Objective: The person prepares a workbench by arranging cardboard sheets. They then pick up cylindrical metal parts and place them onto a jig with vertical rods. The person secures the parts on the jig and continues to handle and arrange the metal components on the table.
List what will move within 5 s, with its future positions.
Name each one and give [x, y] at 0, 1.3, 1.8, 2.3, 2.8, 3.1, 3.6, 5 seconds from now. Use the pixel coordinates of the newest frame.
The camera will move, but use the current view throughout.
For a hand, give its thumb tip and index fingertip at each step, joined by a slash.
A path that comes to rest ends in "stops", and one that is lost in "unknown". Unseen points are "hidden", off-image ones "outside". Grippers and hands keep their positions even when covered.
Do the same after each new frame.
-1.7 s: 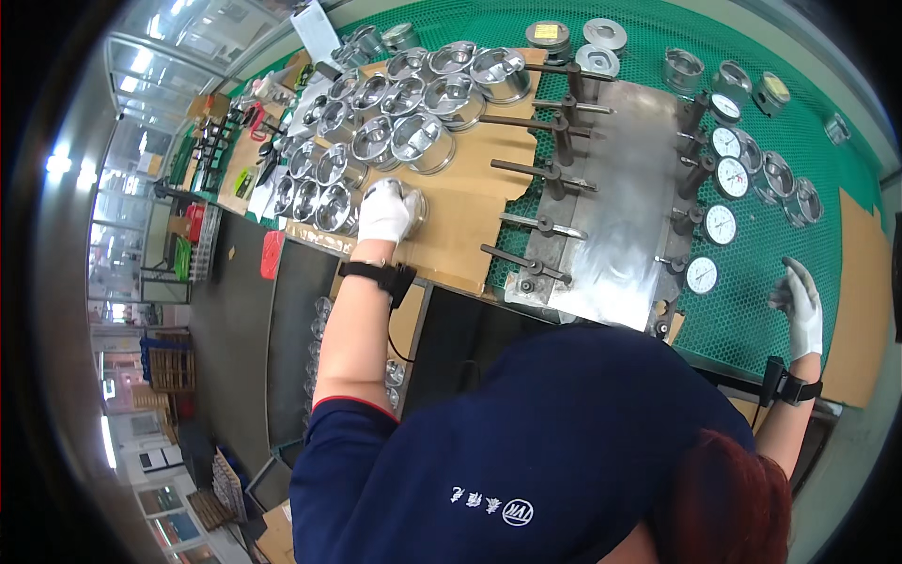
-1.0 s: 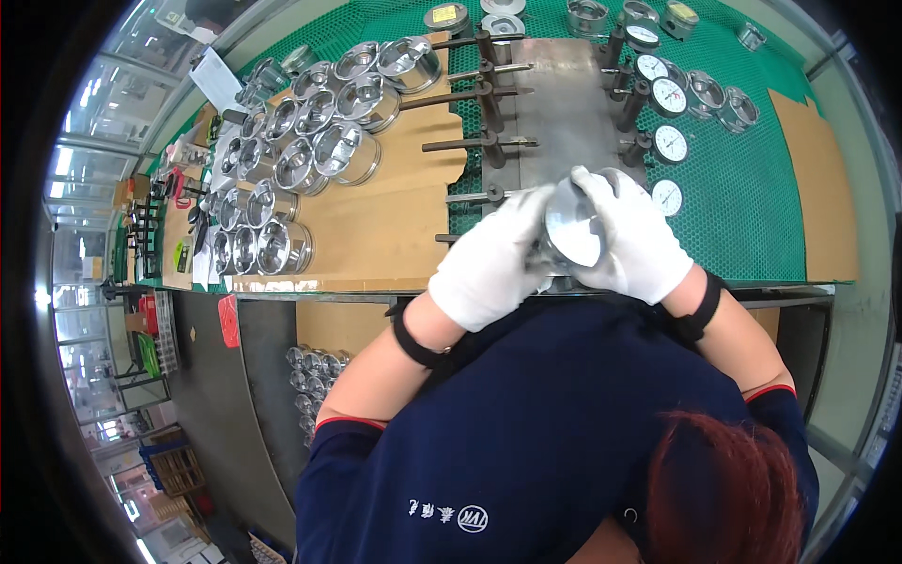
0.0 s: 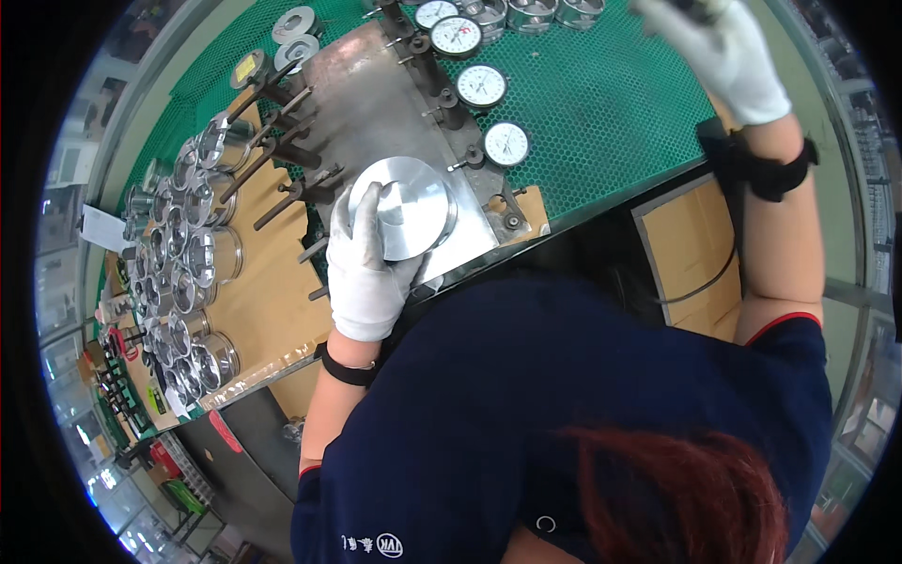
shiny metal piston: [403, 207] [389, 182] [390, 187] [628, 42] [625, 11] [618, 7] stops
shiny metal piston: [214, 255] [214, 255] [214, 255] [214, 255] [214, 255] [214, 255] [239, 270] [416, 174]
left hand: [415, 250]/[378, 184] [424, 223]/[375, 154] [413, 219]/[372, 165] [353, 222]/[341, 186] [297, 326]/[290, 315] [245, 282]/[208, 285] [243, 257]/[231, 258] [427, 219]/[372, 156]
right hand: outside [470, 249]/[466, 180] [469, 245]/[462, 174] [652, 57]/[635, 70] [634, 14]/[627, 25] [650, 42]/[642, 45] [548, 218]/[513, 190] [466, 239]/[472, 176]

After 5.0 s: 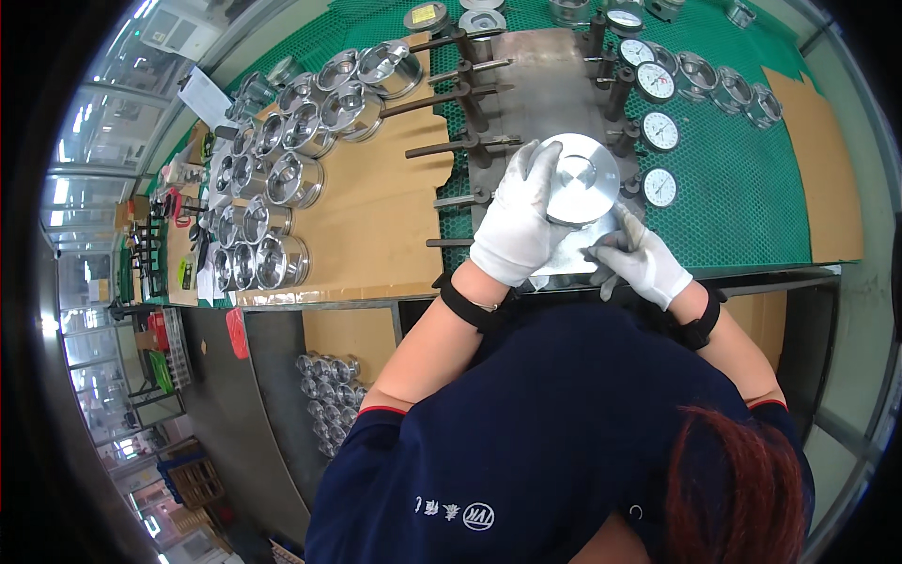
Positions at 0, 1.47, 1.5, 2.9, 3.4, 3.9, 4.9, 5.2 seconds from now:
shiny metal piston: [578, 179] [770, 152] [765, 149] [770, 143] stops
shiny metal piston: [280, 262] [280, 262] [280, 262] [280, 262] [280, 262] [280, 262] [574, 201] [575, 188]
shiny metal piston: [293, 179] [293, 179] [293, 179] [294, 180] [294, 179] [364, 180] stops
left hand: [572, 221]/[557, 145] [495, 242]/[484, 212] [482, 250]/[470, 222] [318, 222]/[278, 189] [316, 213]/[290, 193] [353, 234]/[339, 195] [569, 241]/[561, 172] [575, 233]/[568, 155]
right hand: [597, 253]/[613, 203] [770, 154]/[765, 158] [766, 152]/[762, 157] [762, 220]/[765, 209] [765, 251]/[769, 236] [703, 177]/[702, 138] [591, 249]/[604, 166] [597, 265]/[606, 213]

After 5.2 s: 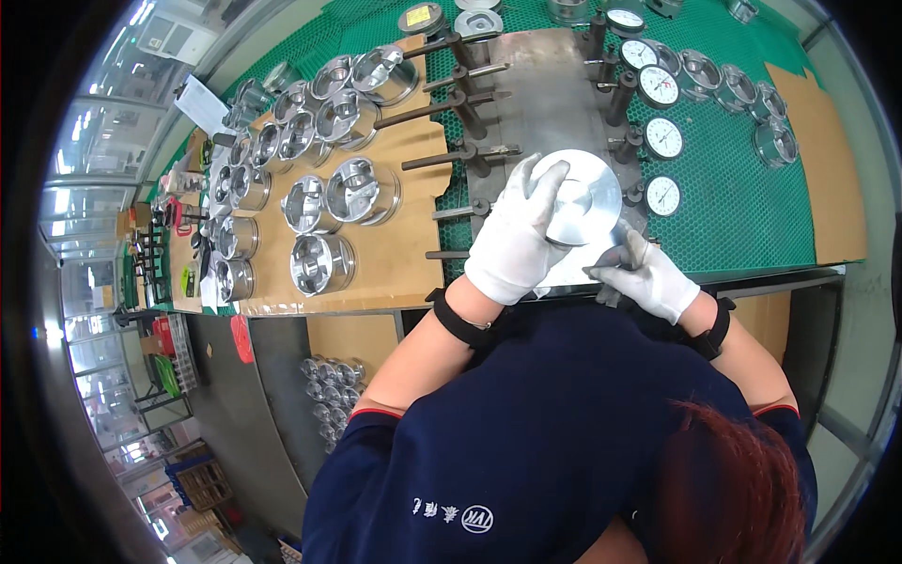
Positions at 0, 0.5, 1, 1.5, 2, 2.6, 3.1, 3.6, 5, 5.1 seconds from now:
shiny metal piston: [575, 197] [575, 188] [576, 186] [572, 176] [570, 154] [569, 146] [569, 142] [569, 142] [563, 98] [563, 98]
left hand: [576, 242]/[568, 165] [577, 233]/[565, 153] [577, 234]/[564, 153] [561, 199]/[563, 135] [556, 172]/[558, 115] [554, 165]/[560, 105] [555, 169]/[562, 101] [553, 165]/[560, 100] [569, 143]/[553, 63] [568, 142]/[552, 62]
right hand: [599, 275]/[608, 220] [597, 267]/[611, 210] [593, 266]/[611, 214] [586, 271]/[613, 203] [579, 245]/[613, 182] [583, 238]/[613, 170] [575, 234]/[615, 170] [578, 232]/[613, 167] [560, 161]/[601, 101] [560, 161]/[601, 101]

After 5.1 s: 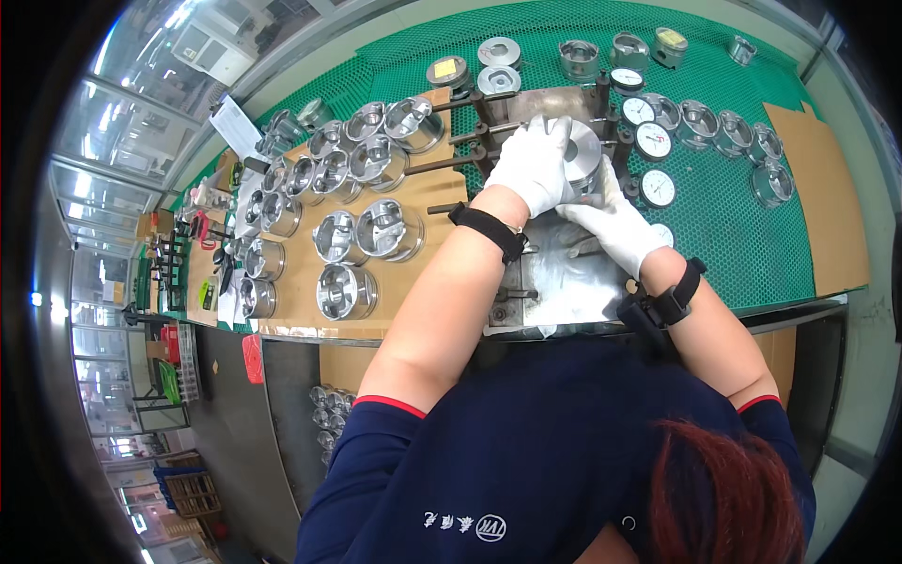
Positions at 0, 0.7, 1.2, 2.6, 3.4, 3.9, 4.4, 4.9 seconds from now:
shiny metal piston: [571, 155] [568, 158] [567, 135] [563, 123] [558, 108] [564, 103] stops
left hand: [576, 194]/[564, 121] [576, 190]/[566, 118] [587, 169]/[544, 110] [574, 154]/[543, 87] [565, 130]/[546, 81] outside [577, 137]/[548, 74] [572, 128]/[547, 80]
right hand: [567, 212]/[606, 156] [626, 214]/[657, 156] [682, 303]/[710, 264] [682, 303]/[710, 264] unknown

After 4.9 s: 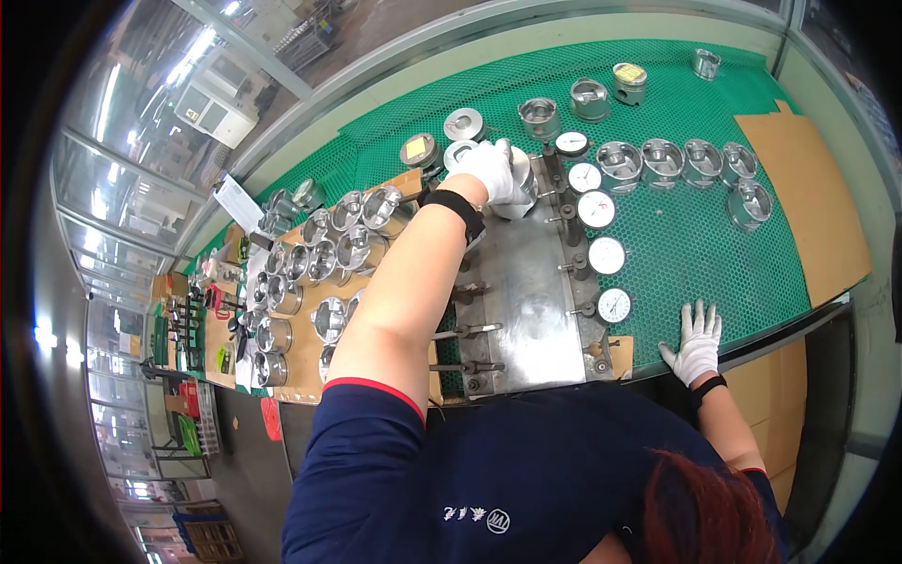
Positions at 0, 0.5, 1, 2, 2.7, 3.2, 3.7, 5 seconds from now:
shiny metal piston: [509, 180] [509, 178] [510, 178] [731, 356] [718, 213] [720, 211] [736, 218] [726, 210]
shiny metal piston: [328, 365] [328, 365] [328, 365] [328, 365] [328, 365] [328, 365] [328, 365] [348, 355]
left hand: [527, 202]/[502, 154] [527, 198]/[500, 151] [511, 198]/[500, 142] [689, 399]/[711, 268] [340, 327]/[353, 305] [305, 244]/[312, 238] [323, 478]/[336, 450] [355, 344]/[352, 349]

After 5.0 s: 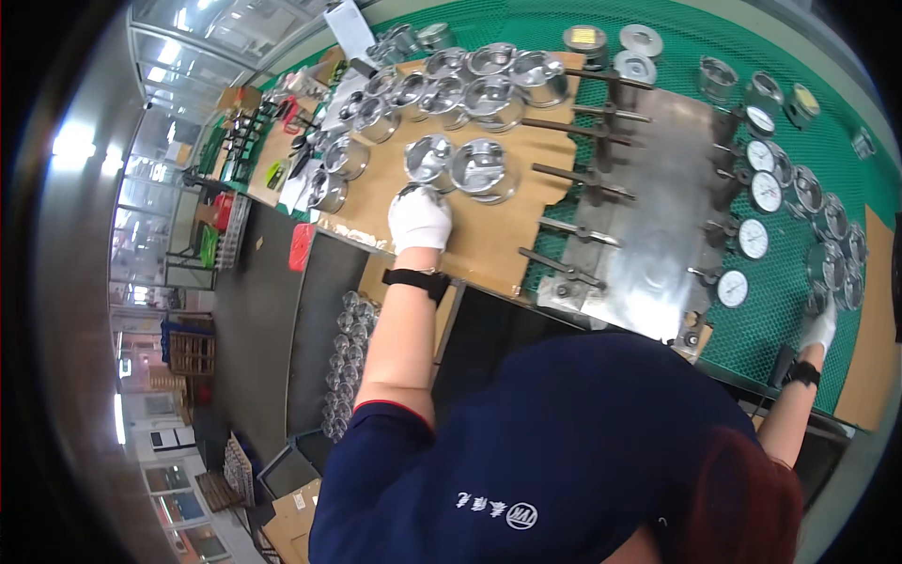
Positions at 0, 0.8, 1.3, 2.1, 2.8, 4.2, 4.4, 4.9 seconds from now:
shiny metal piston: [420, 209] [538, 276] [644, 288] [659, 251] [659, 245] [799, 233] stops
shiny metal piston: [483, 171] [483, 171] [483, 171] [483, 171] [483, 171] [458, 258] [540, 259] [650, 290]
left hand: [437, 199]/[430, 204] [517, 266]/[518, 288] [587, 313]/[605, 260] [640, 288]/[660, 244] [646, 283]/[656, 242] [450, 219]/[451, 235] [500, 229]/[513, 236] [616, 314]/[642, 251]
right hand: [829, 290]/[824, 281] [625, 355]/[638, 267] [640, 323]/[667, 237] [652, 331]/[682, 287] [652, 325]/[682, 288] [808, 249]/[805, 249] [759, 287]/[753, 267] [640, 329]/[676, 238]

